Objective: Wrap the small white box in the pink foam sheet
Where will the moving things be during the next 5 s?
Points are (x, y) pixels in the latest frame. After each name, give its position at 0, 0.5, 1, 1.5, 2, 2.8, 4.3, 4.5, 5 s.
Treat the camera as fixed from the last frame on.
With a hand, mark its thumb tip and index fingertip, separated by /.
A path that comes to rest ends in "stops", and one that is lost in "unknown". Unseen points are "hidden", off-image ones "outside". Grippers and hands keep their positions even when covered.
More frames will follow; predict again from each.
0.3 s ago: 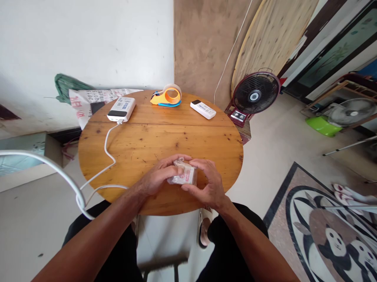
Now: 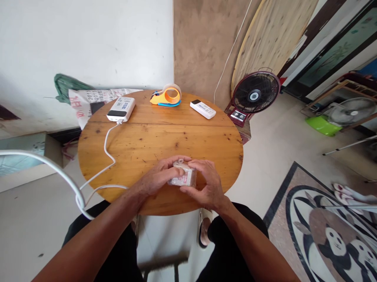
small white box with pink print: (183, 175) (182, 175) (183, 176) (185, 170) (185, 169) (184, 172) (185, 172) (185, 172) (186, 167)
left hand: (184, 173)/(191, 161) (183, 167)/(190, 157) (190, 170)/(191, 157) (187, 166)/(189, 159) (186, 164)/(185, 160) (188, 166)/(182, 163) (187, 175)/(186, 165) (184, 174)/(186, 164) (188, 168)/(187, 159)
right hand: (181, 188)/(189, 166) (180, 187)/(188, 166) (180, 189)/(189, 167) (186, 180)/(193, 163) (187, 179)/(194, 162) (181, 183)/(189, 165) (182, 183)/(190, 166) (182, 183)/(190, 165) (186, 178)/(190, 159)

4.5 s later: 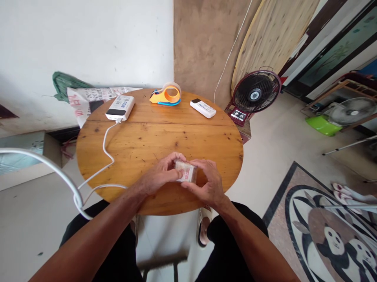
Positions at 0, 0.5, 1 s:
small white box with pink print: (185, 172) (186, 167) (186, 161)
left hand: (183, 174)/(185, 163) (187, 167)/(186, 159) (181, 165)/(180, 149)
right hand: (181, 183)/(190, 165) (186, 177)/(190, 158) (187, 171)/(189, 152)

